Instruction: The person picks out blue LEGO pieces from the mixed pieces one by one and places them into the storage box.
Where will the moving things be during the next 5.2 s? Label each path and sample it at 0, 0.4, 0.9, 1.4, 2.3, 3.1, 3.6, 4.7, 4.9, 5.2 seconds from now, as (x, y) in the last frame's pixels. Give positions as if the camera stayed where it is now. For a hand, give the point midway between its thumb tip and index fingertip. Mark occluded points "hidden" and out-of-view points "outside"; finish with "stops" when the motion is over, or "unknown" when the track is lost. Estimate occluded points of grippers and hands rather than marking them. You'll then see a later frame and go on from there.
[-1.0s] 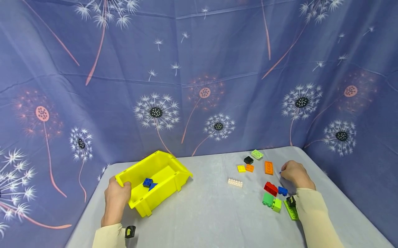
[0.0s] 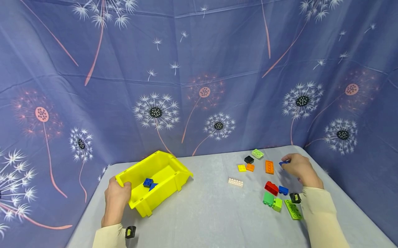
flat blue LEGO piece: (284, 163) (282, 161) (280, 160) (278, 158) (265, 156) (238, 154) (223, 155) (186, 154) (179, 154) (171, 157)
right hand: (288, 166) (284, 163) (282, 161) (279, 159) (266, 157) (239, 155) (222, 156) (185, 155) (179, 156) (171, 158)

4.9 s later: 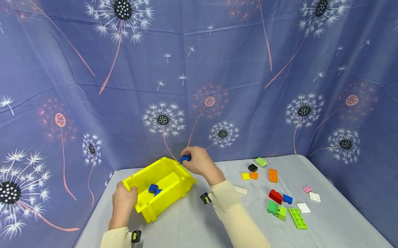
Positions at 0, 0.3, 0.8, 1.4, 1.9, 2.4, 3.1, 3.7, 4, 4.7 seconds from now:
flat blue LEGO piece: (185, 158) (178, 161) (167, 169) hidden hidden hidden hidden hidden hidden hidden
right hand: (185, 160) (177, 163) (167, 172) (165, 176) (167, 172) (178, 166) (202, 168) (222, 170) (231, 170) (260, 172)

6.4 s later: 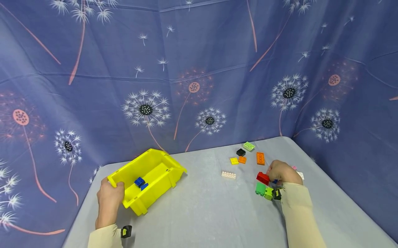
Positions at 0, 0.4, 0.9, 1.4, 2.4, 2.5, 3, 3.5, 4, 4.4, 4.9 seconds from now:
small blue LEGO brick: (274, 180) (273, 178) hidden hidden (259, 156) (258, 156) (245, 153) (227, 149) (206, 143) (187, 144) (163, 156)
right hand: (276, 180) (276, 177) (275, 170) (272, 166) (259, 160) (259, 160) (247, 155) (229, 150) (208, 144) (188, 147) (164, 158)

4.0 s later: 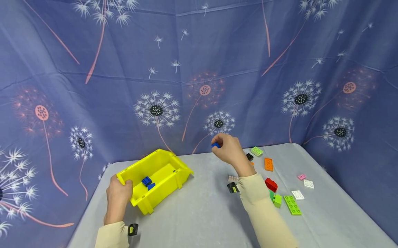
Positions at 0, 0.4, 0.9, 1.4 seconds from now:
small blue LEGO brick: (216, 145) (197, 146) (172, 157) (157, 165)
right hand: (217, 147) (198, 148) (173, 159) (158, 168)

